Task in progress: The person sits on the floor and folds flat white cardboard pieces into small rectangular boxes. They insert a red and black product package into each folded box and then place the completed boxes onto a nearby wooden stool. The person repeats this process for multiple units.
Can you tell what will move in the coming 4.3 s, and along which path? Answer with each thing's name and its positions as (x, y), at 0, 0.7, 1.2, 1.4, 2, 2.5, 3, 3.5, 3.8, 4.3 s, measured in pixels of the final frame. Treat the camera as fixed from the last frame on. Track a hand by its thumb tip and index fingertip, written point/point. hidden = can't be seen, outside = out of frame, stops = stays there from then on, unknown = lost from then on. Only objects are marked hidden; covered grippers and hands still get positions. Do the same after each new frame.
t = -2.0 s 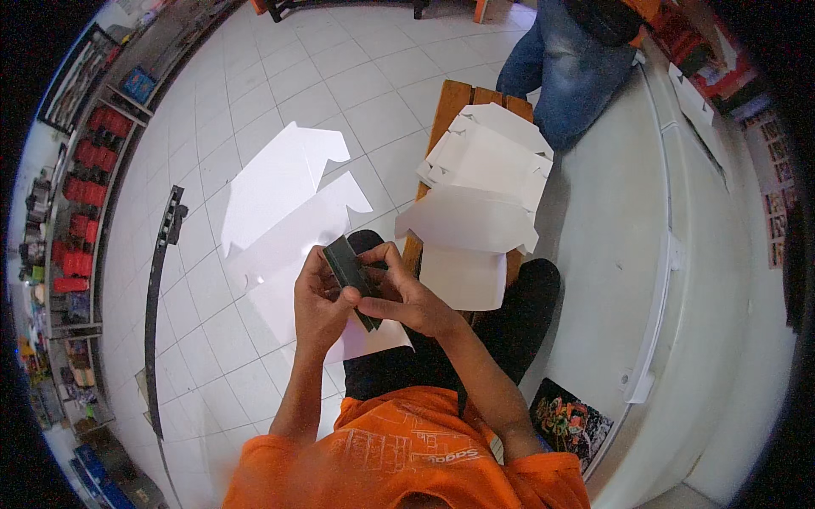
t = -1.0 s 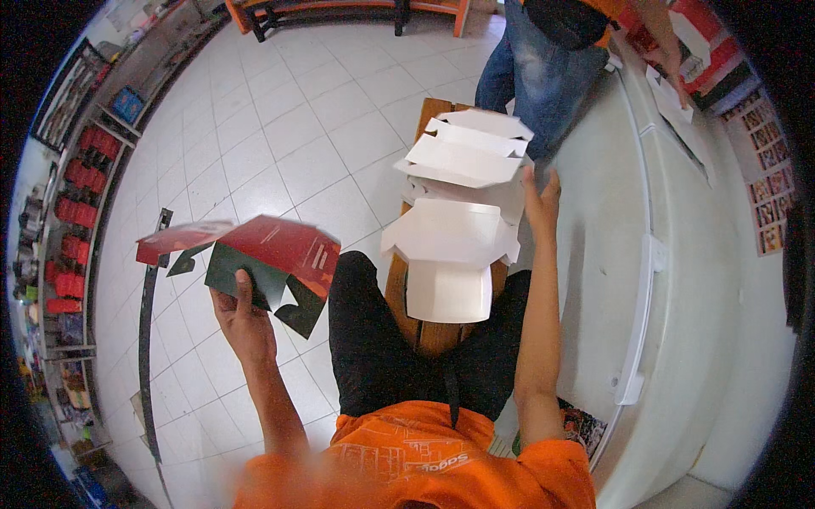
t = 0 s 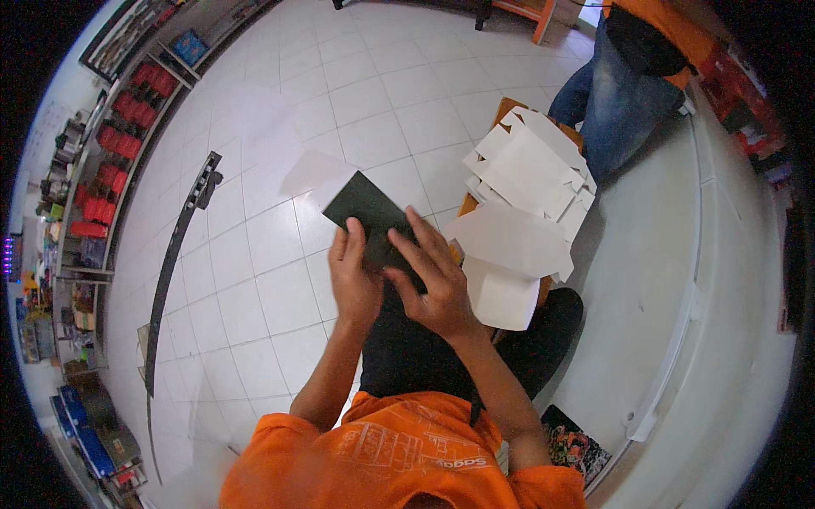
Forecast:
red and green cardboard box with white inside: (363, 216) (388, 305) (390, 313) (391, 308) (352, 256) (360, 350) (367, 334) (370, 231) (343, 243) (379, 237)
left hand: (342, 223)/(366, 208) (364, 284)/(358, 250) (376, 278)/(370, 236) (370, 278)/(365, 232) (315, 310)/(314, 290) (362, 342)/(374, 334) (362, 321)/(368, 319) (335, 258)/(336, 241) (352, 249)/(353, 236) (350, 230)/(376, 219)
right hand: (393, 263)/(394, 228) (385, 301)/(387, 268) (396, 289)/(400, 272) (377, 318)/(386, 273) (416, 251)/(435, 224) (365, 323)/(365, 304) (379, 320)/(362, 301) (368, 327)/(368, 319) (396, 299)/(404, 254) (410, 287)/(407, 255)

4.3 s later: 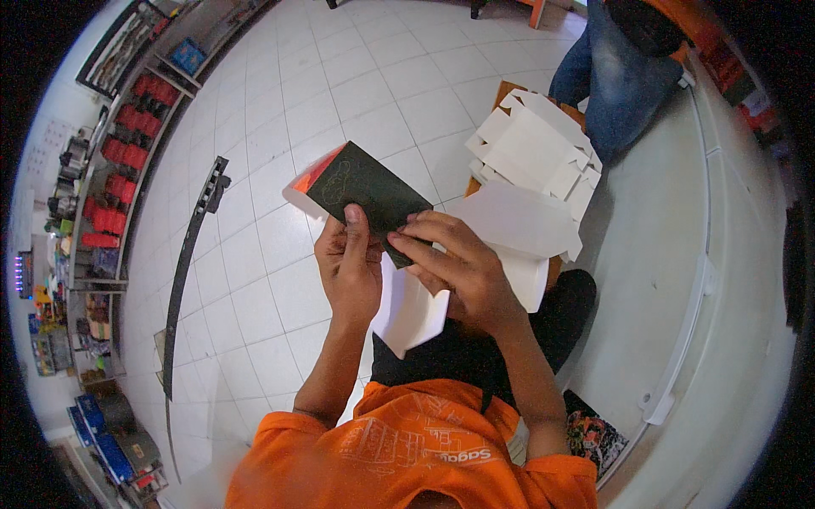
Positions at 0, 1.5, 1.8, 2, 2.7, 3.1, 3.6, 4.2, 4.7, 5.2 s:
red and green cardboard box with white inside: (376, 216) (462, 272) (459, 244) (481, 278) (516, 250) (516, 253) (519, 250) (513, 244) (504, 242) (512, 240)
folded cardboard box with white inside: (522, 244) (522, 244) (522, 244) (522, 244) (468, 232) hidden hidden hidden hidden hidden
left hand: (346, 211)/(371, 200) (408, 302)/(418, 265) (436, 313)/(445, 273) (454, 317)/(463, 275) (466, 312)/(469, 300) (470, 308)/(465, 299) (466, 299)/(467, 263) (471, 300)/(464, 254) (461, 238)/(458, 229) (454, 236)/(458, 229)
right hand: (410, 266)/(404, 233) (509, 254)/(537, 227) (537, 263)/(539, 247) (508, 283)/(512, 272) (549, 274)/(561, 256) (553, 269)/(569, 255) (478, 295)/(489, 283) (468, 288)/(483, 278) (540, 248)/(542, 249) (593, 246)/(579, 257)

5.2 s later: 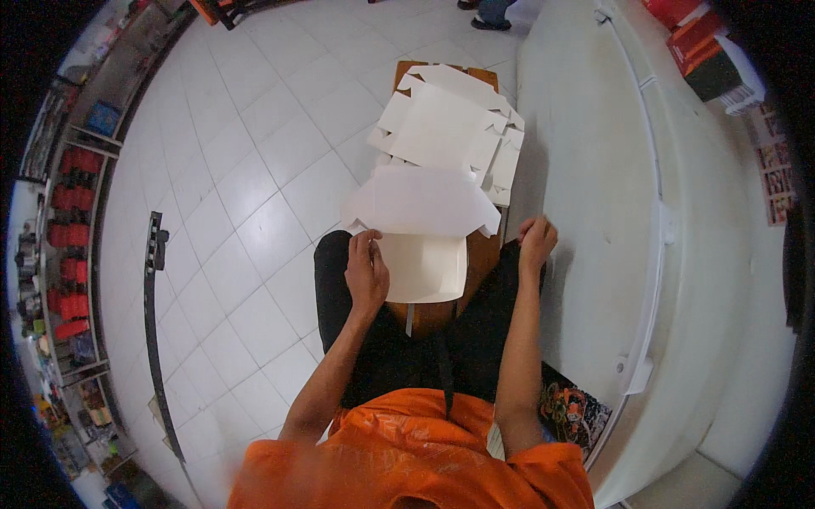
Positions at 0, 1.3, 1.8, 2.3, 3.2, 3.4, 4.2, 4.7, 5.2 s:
red and green cardboard box with white inside: (420, 242) (351, 348) stops
red and green cardboard box with white inside: (439, 122) (208, 124) (226, 257) (233, 241) (248, 267) (309, 332) (254, 315) (281, 338) (315, 358)
left hand: (371, 244)/(374, 235) (237, 230)/(233, 209) (244, 246)/(241, 239) (220, 255)/(236, 236) (260, 291)/(270, 281) (283, 339)/(285, 325) (184, 346)/(198, 303) (275, 364)/(279, 359) (305, 360)/(321, 361)
right hand: (528, 209)/(516, 224) (310, 267)/(292, 216) (290, 280)/(271, 247) (313, 277)/(281, 235) (297, 259)/(273, 239) (292, 299)/(288, 279) (309, 284)/(311, 260) (263, 313)/(248, 276) (325, 358)/(310, 333)

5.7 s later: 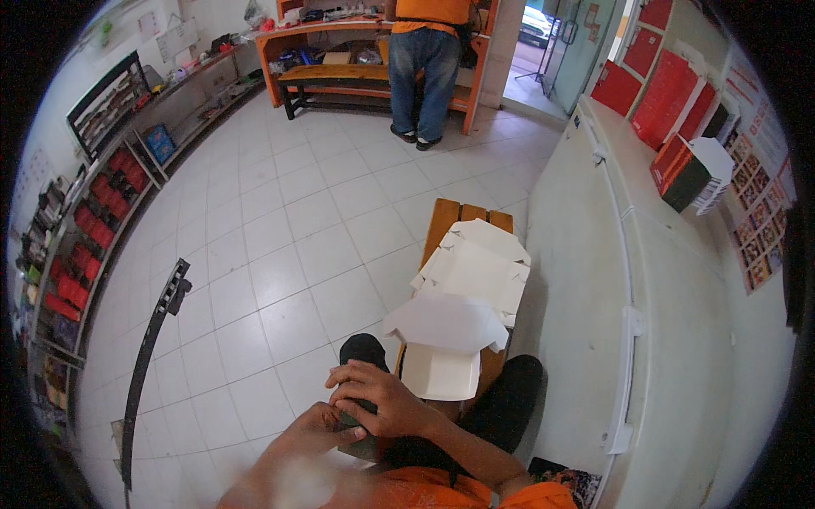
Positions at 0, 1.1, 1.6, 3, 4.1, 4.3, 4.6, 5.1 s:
red and green cardboard box with white inside: (357, 422) (332, 321) (416, 420) (449, 340) (451, 343) (453, 340) (439, 339) (445, 343)
left hand: (361, 427)/(359, 428) (350, 343)/(369, 349) (340, 409)/(354, 397) (401, 390)/(404, 382) (419, 391)/(413, 366) (421, 397)/(417, 365) (427, 385)/(412, 357) (411, 333)/(403, 328)
right hand: (345, 402)/(337, 397) (362, 351)/(374, 339) (403, 376)/(403, 353) (480, 352)/(490, 338) (426, 394)/(435, 385) (422, 380)/(434, 376) (463, 341)/(472, 333) (485, 342)/(488, 344)

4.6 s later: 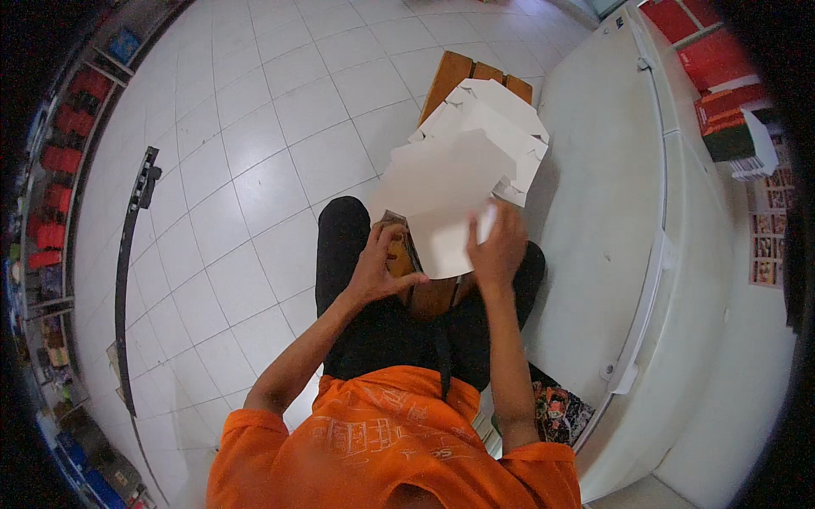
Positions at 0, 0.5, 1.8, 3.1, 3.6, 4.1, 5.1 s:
red and green cardboard box with white inside: (443, 210) (452, 213) (457, 211) (590, 252) stops
red and green cardboard box with white inside: (489, 120) (489, 120) (490, 131) (356, 49) (342, 50) (335, 78) (257, 107)
flat cardboard box blank: hidden hidden hidden (403, 48) (434, 100) (429, 113) (473, 49)
left hand: (425, 266)/(409, 229) (409, 199)/(400, 192) (402, 220)/(393, 209) (382, 158)/(381, 120) (385, 134)/(392, 122) (390, 141)/(385, 122) (232, 140)/(235, 134)
right hand: (473, 217)/(483, 209) (495, 222)/(496, 224) (522, 173)/(532, 183) (352, 198)/(400, 78) (393, 148)/(397, 102) (385, 164)/(389, 115) (550, 114)/(554, 104)

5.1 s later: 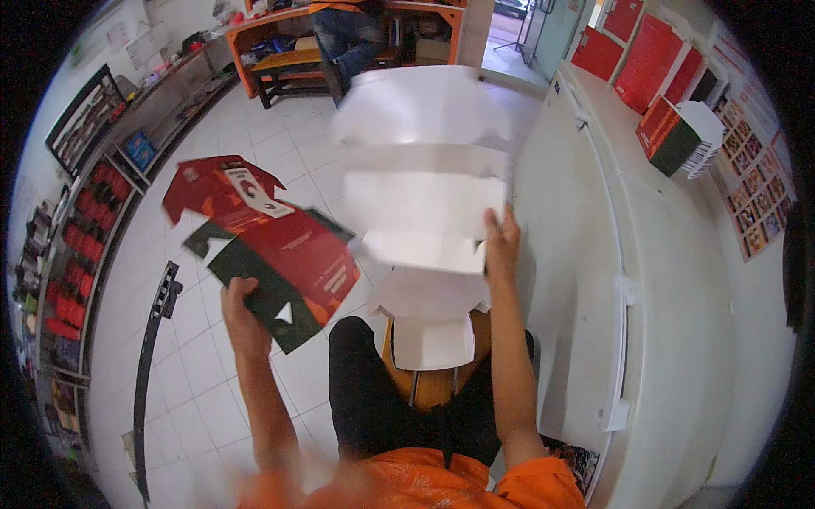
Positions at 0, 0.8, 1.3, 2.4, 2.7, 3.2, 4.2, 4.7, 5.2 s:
red and green cardboard box with white inside: (270, 248) (326, 262) (281, 299) (336, 382) (336, 392) (345, 389) (337, 353) (370, 401) (370, 393)
flat cardboard box blank: (423, 178) (474, 239) stops
left hand: (256, 274)/(257, 269) (293, 285)/(290, 274) (288, 294)/(285, 285) (313, 390)/(301, 368) (315, 377)/(298, 350) (326, 379)/(310, 347) (310, 408)/(310, 393) (356, 416)/(355, 416) (360, 418)/(354, 423)
right hand: (495, 214)/(500, 202) (352, 321)/(362, 266) (334, 318)/(316, 291) (333, 397)/(329, 366) (336, 395)/(330, 373) (339, 388)/(334, 374) (362, 350)/(366, 305) (370, 411)/(359, 387) (349, 404)/(340, 385)

